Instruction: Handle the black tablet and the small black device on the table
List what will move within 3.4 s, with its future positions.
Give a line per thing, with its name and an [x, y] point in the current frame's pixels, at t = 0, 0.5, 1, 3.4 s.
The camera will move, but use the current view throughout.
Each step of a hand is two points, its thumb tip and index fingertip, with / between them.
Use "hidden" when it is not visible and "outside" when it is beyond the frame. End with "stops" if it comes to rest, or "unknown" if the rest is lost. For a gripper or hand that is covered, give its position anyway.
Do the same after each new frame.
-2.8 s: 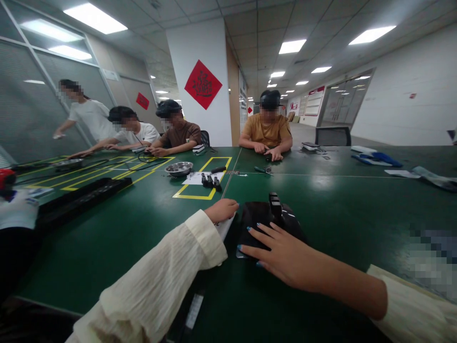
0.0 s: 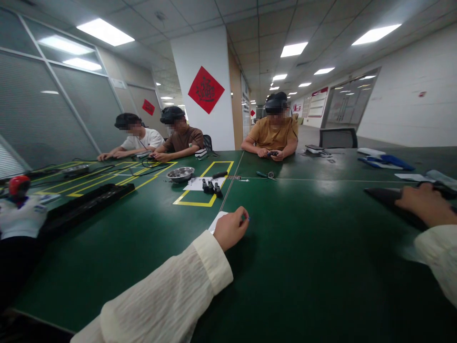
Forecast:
black tablet: [406, 206] [411, 207] [411, 207] [315, 240]
small black device: hidden hidden [321, 176] [255, 253]
left hand: [246, 220]/[247, 219] [247, 220]/[247, 220] [237, 208]/[237, 209] [241, 218]/[242, 221]

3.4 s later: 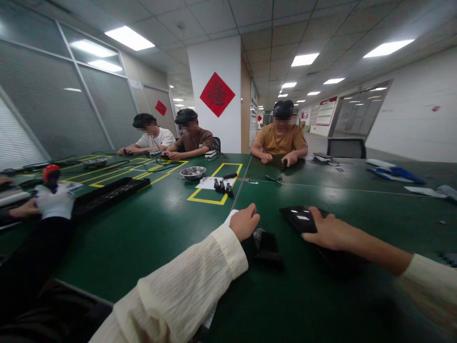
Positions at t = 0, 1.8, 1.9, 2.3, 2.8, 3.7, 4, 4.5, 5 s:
black tablet: [325, 240] [317, 250] stops
small black device: [267, 249] [267, 249] [267, 249] [267, 249] [267, 249] [297, 238] [324, 218] [318, 222] [307, 234]

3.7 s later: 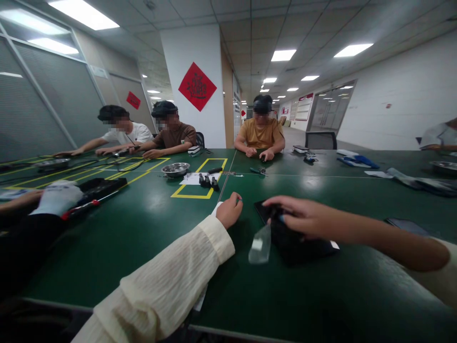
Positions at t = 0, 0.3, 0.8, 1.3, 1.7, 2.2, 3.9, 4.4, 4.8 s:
black tablet: [297, 236] [297, 236] [297, 236] [297, 236] [297, 236] [285, 252] [285, 227] [284, 228] [288, 228]
small black device: [276, 220] [300, 202] [295, 206] [287, 218] [287, 218] hidden hidden hidden hidden
left hand: [239, 201]/[241, 201] [240, 201]/[240, 201] [240, 201]/[241, 202] [241, 202]/[241, 203] [244, 203]/[243, 206] [254, 204]/[262, 229] [264, 209]/[264, 223] [270, 213]/[267, 226] [273, 223]/[269, 227]
right hand: [283, 221]/[266, 208] [298, 192]/[292, 187] [290, 200]/[286, 194] [295, 189]/[292, 194] [297, 207]/[303, 214] [260, 210]/[264, 218] [297, 215]/[287, 205] [297, 213]/[287, 205] unknown

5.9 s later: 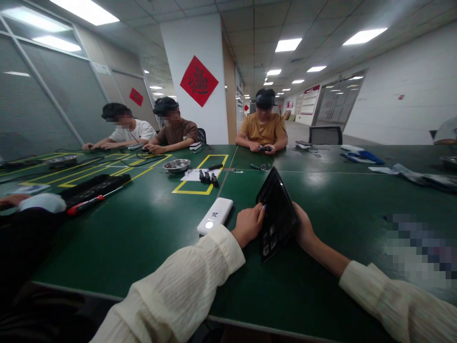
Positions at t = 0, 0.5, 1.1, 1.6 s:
black tablet: [276, 213] [277, 218] [275, 221] [276, 226]
left hand: [264, 209]/[263, 214] [263, 209]/[261, 223] [261, 213]/[260, 215] [262, 212]/[262, 224]

